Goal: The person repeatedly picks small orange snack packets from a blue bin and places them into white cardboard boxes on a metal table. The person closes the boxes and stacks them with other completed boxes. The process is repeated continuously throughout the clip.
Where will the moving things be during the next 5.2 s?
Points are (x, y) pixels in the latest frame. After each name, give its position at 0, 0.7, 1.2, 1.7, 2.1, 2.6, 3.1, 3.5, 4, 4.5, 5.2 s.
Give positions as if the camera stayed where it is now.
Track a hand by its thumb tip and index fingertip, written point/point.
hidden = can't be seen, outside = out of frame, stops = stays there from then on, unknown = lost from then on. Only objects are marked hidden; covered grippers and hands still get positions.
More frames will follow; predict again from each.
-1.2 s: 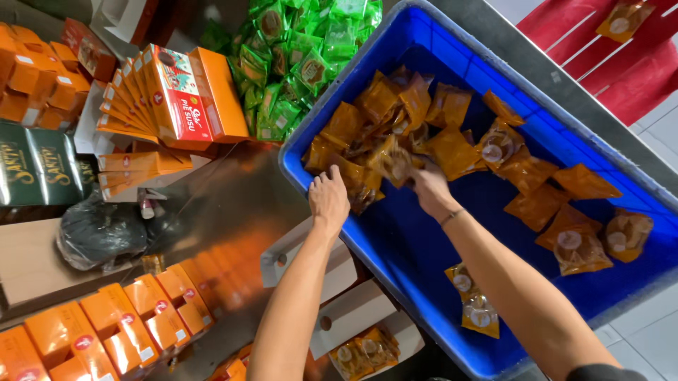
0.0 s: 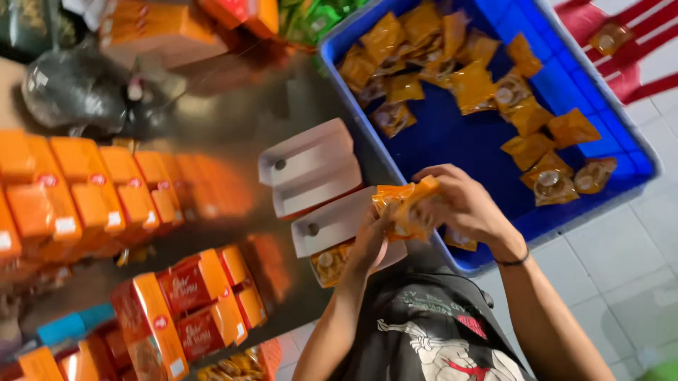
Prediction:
orange and red Pie Susu box with white interior: (341, 237) (341, 237) (354, 240) (348, 238) (343, 246) (347, 262) (333, 266) (184, 319) (197, 307) hidden hidden
open cardboard box with white interior: (310, 167) (310, 167) (310, 167) (310, 167) (310, 167) (310, 167) (310, 167) (336, 167) (373, 239) (366, 237) (366, 237)
handful of orange snack packets: (407, 208) (370, 234) (377, 251) (364, 254) (354, 251) hidden hidden hidden hidden hidden hidden
pile of orange snack packets: (408, 51) (408, 51) (408, 51) (408, 51) (408, 51) (408, 51) (408, 51) (408, 51) (408, 51) (424, 58) (445, 149)
left hand: (398, 207)/(400, 203) (358, 242)/(362, 240) (355, 266)/(342, 243) (345, 267)/(323, 253) (282, 256)/(281, 245) (329, 273)/(318, 253) (360, 280)/(342, 254) (225, 314)/(161, 318) (224, 295)/(171, 308) (344, 152)/(326, 134) (417, 173)/(423, 137)
right hand: (425, 213)/(423, 202) (369, 256)/(394, 227) (387, 248)/(385, 233) (385, 240)/(387, 231) (399, 192)/(384, 216) (376, 262)/(360, 240) (379, 264)/(351, 235) (365, 213)/(351, 196) (404, 278)/(397, 268) (425, 58)/(442, 23) (464, 192)/(467, 154)

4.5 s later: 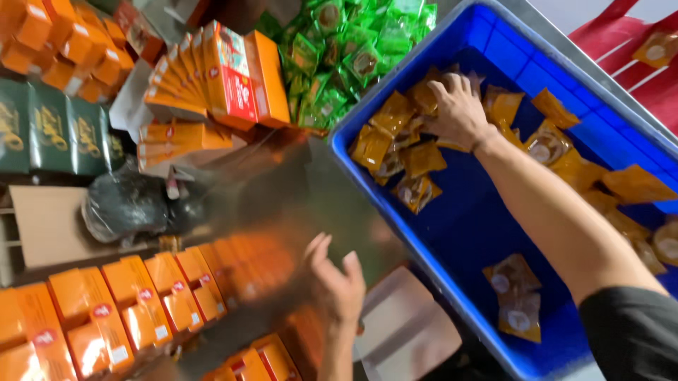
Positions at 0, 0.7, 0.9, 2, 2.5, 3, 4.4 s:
open cardboard box with white interior: (405, 326) (405, 326) (405, 326) (405, 326) (405, 326) (405, 326) (413, 297)
handful of orange snack packets: hidden (478, 225) (494, 263) (488, 285) (426, 327) (377, 369) (395, 340)
pile of orange snack packets: (422, 125) (468, 206) (489, 238) stops
left hand: (345, 261)/(325, 247) (436, 244)/(437, 203) (455, 279)/(461, 251) (464, 293)/(466, 267) (347, 335)/(388, 304) (322, 374)/(340, 353) (375, 351)/(378, 345)
right hand: (422, 129)/(431, 94) (494, 257)/(489, 217) (513, 295)/(514, 262) (498, 317)/(503, 286) (476, 322)/(465, 308) (408, 378)/(407, 351) (412, 346)/(409, 328)

